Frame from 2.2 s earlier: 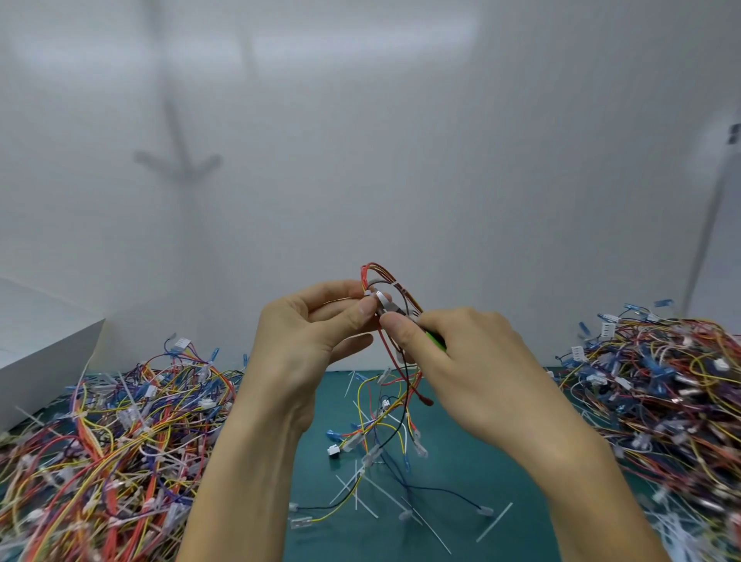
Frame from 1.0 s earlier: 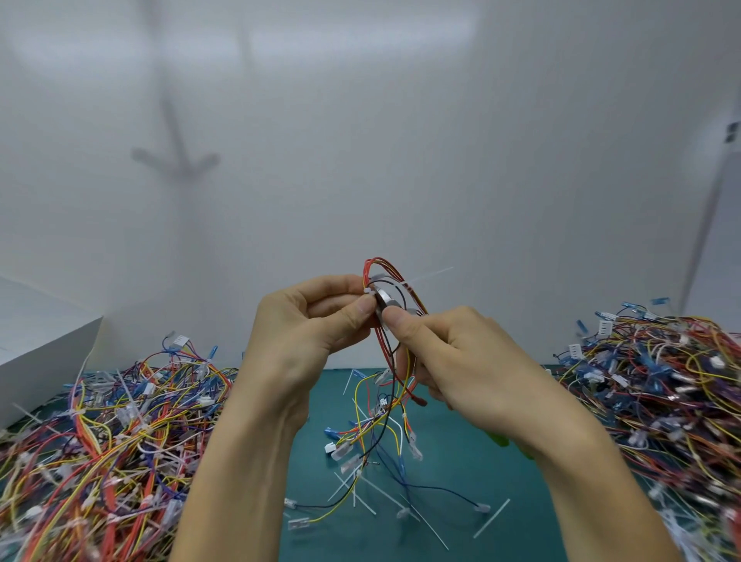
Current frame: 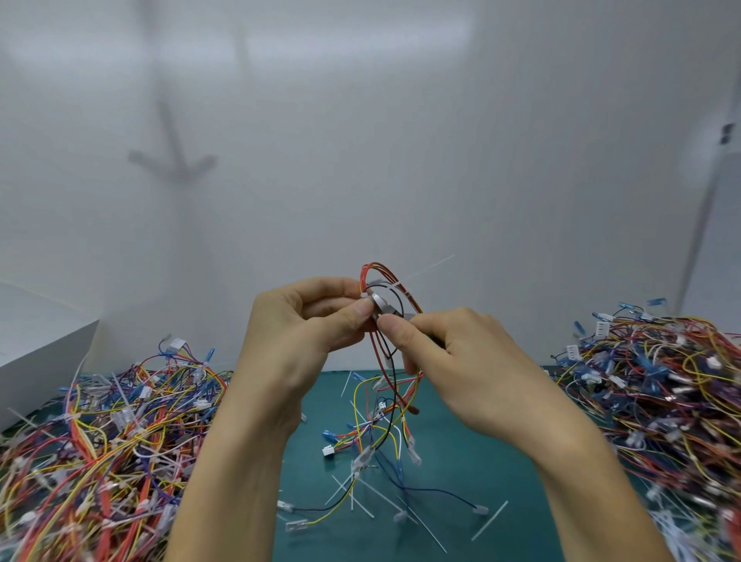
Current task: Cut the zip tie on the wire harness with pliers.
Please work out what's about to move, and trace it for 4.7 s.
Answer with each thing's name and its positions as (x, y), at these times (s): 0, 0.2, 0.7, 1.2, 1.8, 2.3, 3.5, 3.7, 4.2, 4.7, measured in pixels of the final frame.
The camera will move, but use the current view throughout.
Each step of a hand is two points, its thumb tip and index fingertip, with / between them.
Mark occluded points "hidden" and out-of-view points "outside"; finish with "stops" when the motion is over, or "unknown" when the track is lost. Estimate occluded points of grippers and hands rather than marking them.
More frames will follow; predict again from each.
green-handled cutting pliers: (424, 331) (427, 333) (429, 338) (423, 334) (410, 327) (410, 361) (461, 310) (463, 310) (478, 304) (484, 301)
multicolored wire harness: (384, 357) (386, 357) (383, 362) (380, 359) (377, 355) (358, 345) (405, 361) (408, 362) (429, 360) (433, 360)
left hand: (373, 304)/(369, 292) (372, 308)/(368, 296) (370, 306)/(366, 296) (368, 305)/(366, 291) (364, 296)/(362, 283) (343, 280)/(338, 270) (373, 428)/(332, 464) (365, 456)/(362, 464) (404, 495)/(408, 486) (407, 432)/(399, 419)
right hand: (380, 314)/(423, 362) (379, 315)/(423, 364) (378, 317)/(428, 363) (374, 312)/(426, 358) (368, 310)/(411, 362) (378, 288)/(364, 367) (403, 302)/(408, 315) (407, 301)/(411, 317) (430, 287)/(424, 308) (437, 284)/(433, 309)

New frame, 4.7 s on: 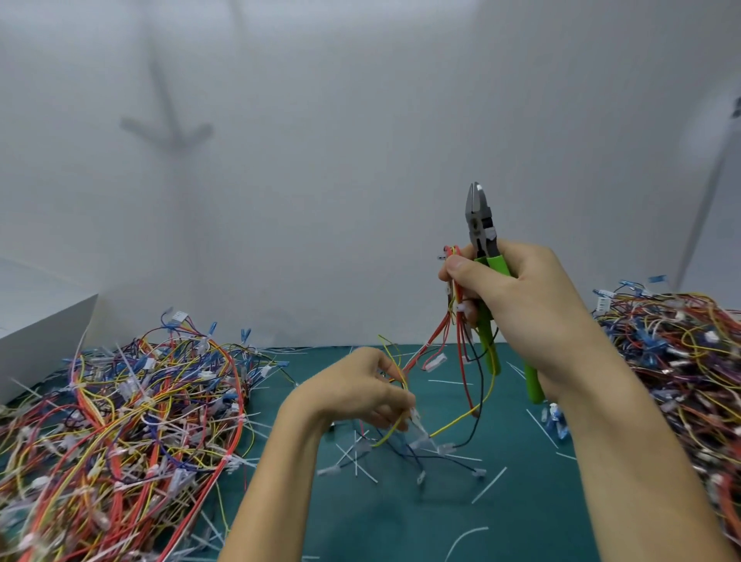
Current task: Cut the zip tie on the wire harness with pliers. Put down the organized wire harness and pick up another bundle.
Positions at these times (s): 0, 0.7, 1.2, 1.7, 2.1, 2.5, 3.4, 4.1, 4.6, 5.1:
green-handled cutting pliers: (494, 269) (421, 340) (442, 327) (443, 314) (442, 313) (450, 353) (456, 340) (478, 274) (470, 327) (464, 378)
multicolored wire harness: (440, 330) (391, 387) (379, 378) (387, 378) (384, 374) (374, 368) (382, 371) (423, 294) (338, 340) (320, 331)
left hand: (411, 401)/(403, 389) (368, 279)/(372, 274) (384, 293)/(400, 287) (393, 289)/(405, 290) (394, 288)/(407, 286) (385, 287)/(399, 276) (383, 299)/(402, 306) (328, 268)/(381, 296) (348, 303)/(369, 275) (334, 305)/(369, 260)
right hand: (447, 252)/(443, 277) (376, 361)/(413, 368) (394, 309)/(427, 352) (405, 292)/(437, 339) (400, 290)/(440, 343) (396, 284)/(412, 357) (409, 288)/(417, 331) (420, 293)/(445, 274) (435, 281)/(440, 326) (460, 372)/(479, 380)

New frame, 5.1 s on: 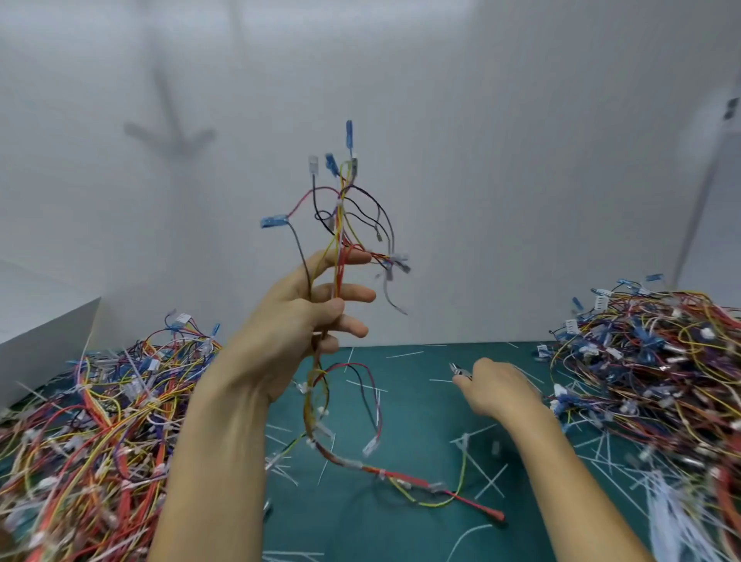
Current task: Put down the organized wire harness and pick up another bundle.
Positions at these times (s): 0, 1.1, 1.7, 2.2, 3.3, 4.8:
green-handled cutting pliers: (465, 377) (470, 450) (446, 439) stops
multicolored wire harness: (324, 330) (353, 304) (360, 314) (383, 299) (434, 301) (460, 297)
left hand: (337, 305)/(372, 260) (356, 295)/(403, 258) (365, 304)/(401, 283) (374, 310)/(412, 285) (375, 238)/(380, 234) (377, 299)/(395, 296)
right hand: (460, 372)/(480, 379) (439, 399)/(451, 388) (460, 274)/(443, 266) (423, 223)/(404, 267) (435, 246)/(424, 247) (486, 228)/(476, 221)

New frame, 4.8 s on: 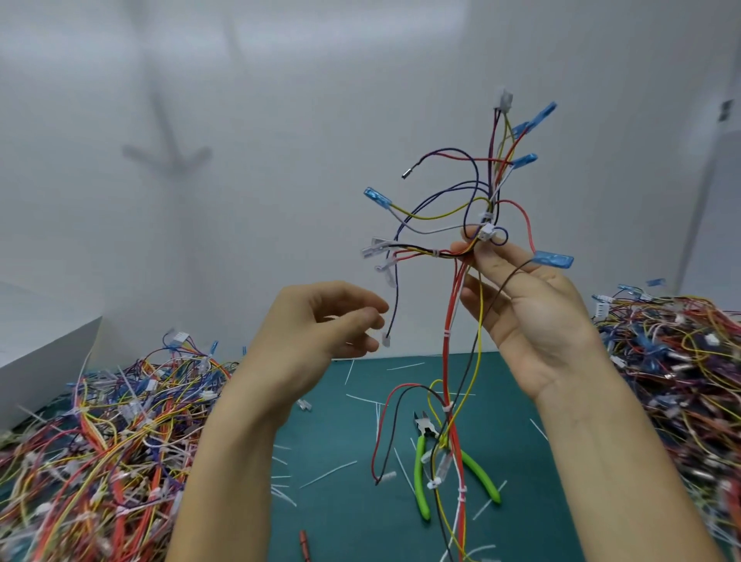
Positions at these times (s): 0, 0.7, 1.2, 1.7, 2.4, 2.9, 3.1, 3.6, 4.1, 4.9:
multicolored wire harness: (452, 313) (415, 317) (373, 317) (409, 310) (444, 298) (449, 294) (454, 289) (447, 280) (443, 285) (357, 317)
left hand: (369, 316)/(386, 313) (417, 321)/(421, 316) (361, 287)/(358, 278) (388, 313)/(388, 317) (382, 307)/(377, 362) (395, 378)/(386, 384) (362, 370)/(370, 375) (335, 306)/(360, 303) (323, 351)/(362, 312) (360, 303)/(377, 286)
right hand: (475, 243)/(464, 237) (464, 262)/(444, 248) (377, 336)/(367, 332) (409, 300)/(402, 292) (457, 265)/(455, 257) (475, 254)/(473, 244) (487, 251)/(486, 241) (481, 253)/(478, 241) (460, 256)/(457, 236) (415, 336)/(388, 280)

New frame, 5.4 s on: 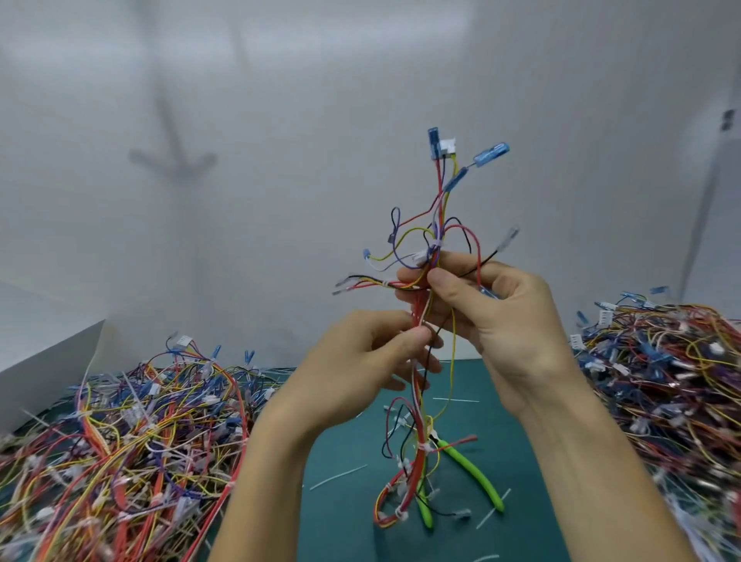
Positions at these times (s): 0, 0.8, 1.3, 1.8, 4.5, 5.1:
multicolored wire harness: (419, 319) (451, 312) (441, 309) (421, 283) hidden hidden
left hand: (429, 330)/(439, 347) (420, 382)/(402, 407) (369, 388)/(366, 410) (324, 316)/(343, 325) unknown
right hand: (432, 277)/(422, 267) (506, 245)/(505, 236) (504, 248)/(501, 236) (507, 250)/(499, 239) (363, 341)/(368, 362) (357, 346)/(362, 367)

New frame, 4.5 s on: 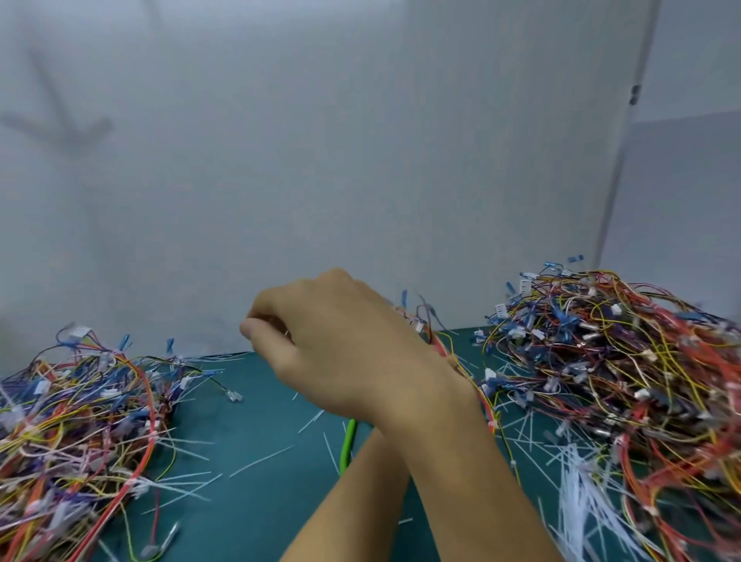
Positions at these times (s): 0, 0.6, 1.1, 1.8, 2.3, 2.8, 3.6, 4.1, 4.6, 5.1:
multicolored wire harness with long zip ties: (153, 429) (153, 429) (153, 429) hidden hidden hidden (117, 451) (128, 445) (115, 418) (139, 423)
right hand: (246, 316)/(260, 340) (239, 322)/(254, 345) (262, 325)/(269, 345) (269, 297)/(279, 307) (274, 289)/(304, 310) (271, 297)/(296, 317) (262, 302)/(278, 322) (252, 312)/(273, 330) (249, 315)/(271, 331) (220, 324)/(216, 330)

